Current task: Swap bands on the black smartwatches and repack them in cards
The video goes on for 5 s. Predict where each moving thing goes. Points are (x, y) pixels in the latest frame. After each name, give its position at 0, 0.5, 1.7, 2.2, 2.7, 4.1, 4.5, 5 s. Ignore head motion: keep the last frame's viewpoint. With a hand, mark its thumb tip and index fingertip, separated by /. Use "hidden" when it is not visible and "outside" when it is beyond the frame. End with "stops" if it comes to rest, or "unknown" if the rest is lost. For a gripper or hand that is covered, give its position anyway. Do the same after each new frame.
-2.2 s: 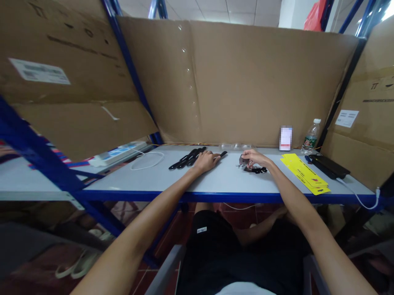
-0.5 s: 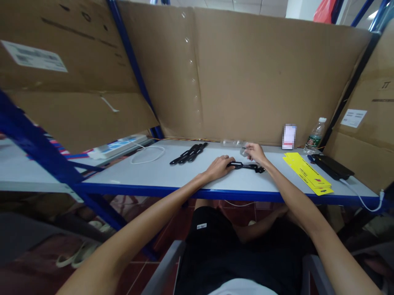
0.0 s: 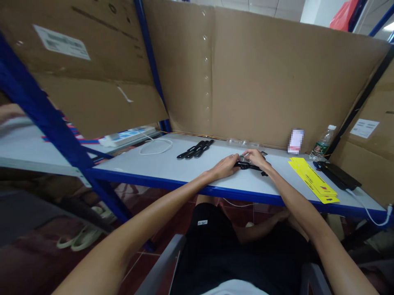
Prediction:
black smartwatch band: (243, 165) (241, 162) (243, 156) (243, 155) (243, 156) (245, 158) (244, 161) (244, 162)
left hand: (238, 168)/(240, 162) (240, 166)/(236, 164) (244, 158)/(237, 163) (244, 159)/(237, 163) (242, 160)/(238, 163) (241, 161)/(236, 163) (242, 164)/(235, 165) (242, 165)/(235, 166)
right hand: (245, 157)/(241, 156) (245, 165)/(240, 161) (247, 162)/(243, 152) (248, 161)/(243, 153) (247, 161)/(243, 152) (265, 174)/(260, 172) (264, 175)/(262, 173) (267, 177)/(264, 174)

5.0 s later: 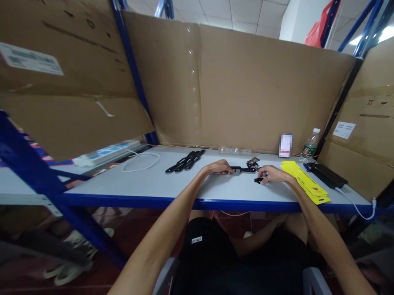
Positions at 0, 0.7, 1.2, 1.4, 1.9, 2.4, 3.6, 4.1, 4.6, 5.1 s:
small black watch module: (259, 179) (238, 170) (238, 172) (237, 172) (239, 168) (238, 167) hidden hidden hidden hidden
right hand: (261, 183)/(258, 180) (236, 167)/(236, 166) (236, 169)/(235, 169) (237, 169)/(236, 169) (240, 173)/(236, 164) (241, 172)/(239, 166) (266, 180)/(259, 181) (238, 166)/(241, 164) (239, 166)/(239, 167) (239, 167)/(235, 168)

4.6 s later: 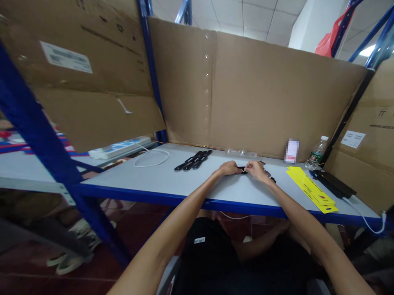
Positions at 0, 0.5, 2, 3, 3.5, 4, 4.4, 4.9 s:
left hand: (243, 172)/(236, 175) (241, 170)/(236, 175) (242, 171)/(237, 174) (241, 171)/(236, 175) (241, 171)/(236, 175) (240, 173)/(239, 170) (242, 176)/(242, 166) (242, 173)/(243, 168)

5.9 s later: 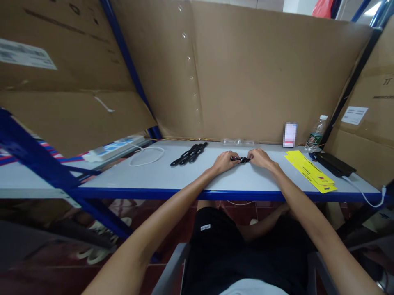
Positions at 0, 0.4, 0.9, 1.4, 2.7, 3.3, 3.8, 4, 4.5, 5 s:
right hand: (253, 161)/(247, 161) (241, 159)/(239, 159) (243, 159)/(241, 161) (242, 159)/(240, 160) (241, 158)/(243, 162) (242, 160)/(241, 158) (243, 146)/(246, 157) (240, 147)/(244, 159) (243, 145)/(246, 156) (244, 143)/(244, 155)

